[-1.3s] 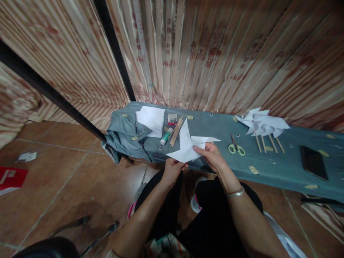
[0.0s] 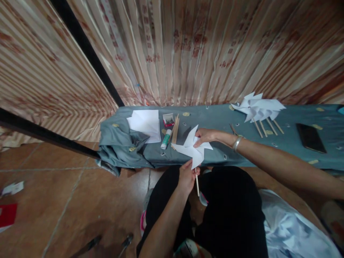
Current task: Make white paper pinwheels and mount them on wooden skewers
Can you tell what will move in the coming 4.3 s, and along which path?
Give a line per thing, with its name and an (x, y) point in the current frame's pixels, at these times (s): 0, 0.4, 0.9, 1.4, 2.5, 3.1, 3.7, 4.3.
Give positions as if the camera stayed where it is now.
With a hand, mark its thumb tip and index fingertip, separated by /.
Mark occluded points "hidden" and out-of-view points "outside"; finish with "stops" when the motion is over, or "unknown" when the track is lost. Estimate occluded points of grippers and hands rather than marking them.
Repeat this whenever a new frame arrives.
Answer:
left hand: (199, 162)/(198, 160) (197, 161)/(197, 161) (197, 160)/(197, 161) (196, 162)/(198, 167) (198, 161)/(202, 172) (199, 161)/(205, 168) stops
right hand: (196, 149)/(193, 146) (195, 150)/(193, 148) (195, 150)/(194, 148) (194, 151)/(195, 147) (195, 149)/(198, 147) (195, 150)/(197, 148) (195, 149)/(196, 147) (191, 142)/(199, 143)

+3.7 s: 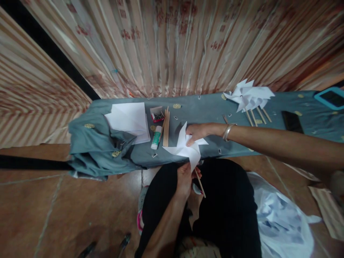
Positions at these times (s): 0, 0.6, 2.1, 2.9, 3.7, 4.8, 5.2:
white paper pinwheel on a wooden skewer: (187, 147) (189, 145) (185, 114) (187, 108) (198, 114) (194, 112) (191, 111)
left hand: (195, 161)/(199, 166) (197, 163)/(200, 165) (193, 131)/(194, 137) (197, 135)/(192, 132) (201, 141)/(197, 138) (200, 139)/(195, 137) (198, 137)/(194, 136)
right hand: (188, 147)/(189, 144) (185, 140)/(193, 140) (194, 149)/(192, 151) (196, 140)/(194, 143) (215, 113)/(211, 109) (209, 122)/(206, 127) (207, 126)/(203, 127)

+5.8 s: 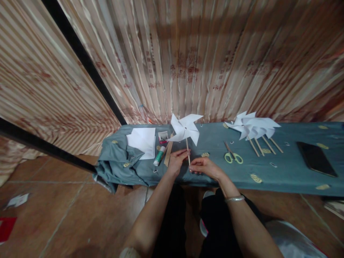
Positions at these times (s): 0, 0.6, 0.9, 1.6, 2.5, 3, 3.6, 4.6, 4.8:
white paper pinwheel on a wooden skewer: (185, 130) (188, 129) (189, 131) (192, 132) (193, 131) (194, 132) (198, 134) (193, 132) (192, 132)
left hand: (192, 152)/(190, 150) (193, 158)/(190, 156) (193, 159)/(191, 157) (194, 160)/(192, 159) (195, 161)/(192, 159) (195, 162)/(192, 159) (196, 164)/(193, 161) (194, 161)/(192, 159) (194, 161)/(192, 159)
right hand: (187, 168)/(190, 169) (188, 167)/(191, 168) (204, 147)/(205, 148) (200, 146)/(202, 144) (193, 147)/(197, 150) (208, 140)/(207, 146) (218, 137)/(218, 138) (207, 141)/(207, 144) (206, 142)/(206, 147)

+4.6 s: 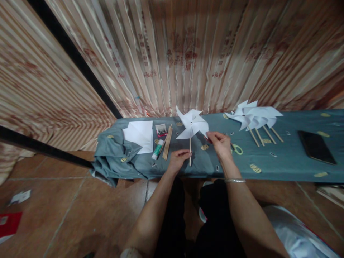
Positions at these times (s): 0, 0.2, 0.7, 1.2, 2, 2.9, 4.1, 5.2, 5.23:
right hand: (206, 133)/(206, 136) (205, 134)/(205, 139) (200, 136)/(200, 142) (195, 138)/(196, 145) (212, 130)/(209, 135) (210, 132)/(210, 134) (199, 137)/(201, 143) (190, 141)/(193, 148) (190, 141)/(193, 148)

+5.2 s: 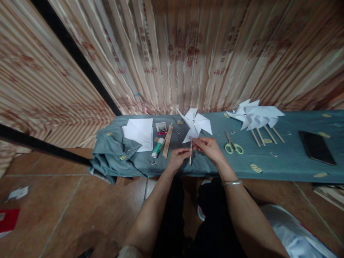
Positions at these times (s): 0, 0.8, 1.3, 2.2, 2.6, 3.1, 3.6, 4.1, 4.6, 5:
right hand: (191, 139)/(194, 147) (212, 130)/(212, 132) (207, 132)/(208, 136) (200, 136)/(201, 141) (197, 137)/(198, 142) (193, 138)/(195, 144) (191, 138)/(194, 144) (215, 129)/(212, 132) (216, 129)/(215, 125) (214, 129)/(211, 128)

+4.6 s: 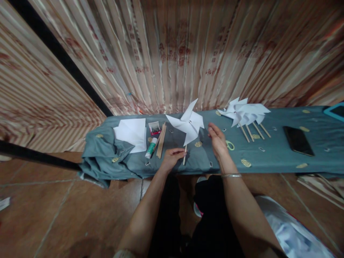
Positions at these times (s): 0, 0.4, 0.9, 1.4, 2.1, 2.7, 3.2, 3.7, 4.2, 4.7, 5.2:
white paper pinwheel on a wooden skewer: (189, 123) (188, 122) (186, 122) (187, 122) (186, 121) (186, 121) (186, 121) (177, 119) (176, 118) (219, 93) (234, 110)
left hand: (189, 154)/(186, 151) (188, 153)/(186, 150) (188, 153)/(185, 150) (188, 153)/(186, 150) (188, 153)/(186, 150) (188, 153)/(186, 150) (187, 152)/(185, 150) (183, 149)/(182, 147) (180, 145)/(181, 147) stops
right hand: (208, 128)/(208, 124) (206, 128)/(204, 126) (203, 130)/(203, 132) (200, 132)/(202, 135) (193, 136)/(195, 141) (188, 138)/(190, 143) (185, 140)/(189, 145) (180, 154)/(184, 157) (178, 155)/(183, 159) (213, 130)/(218, 137) (236, 137)/(240, 142)

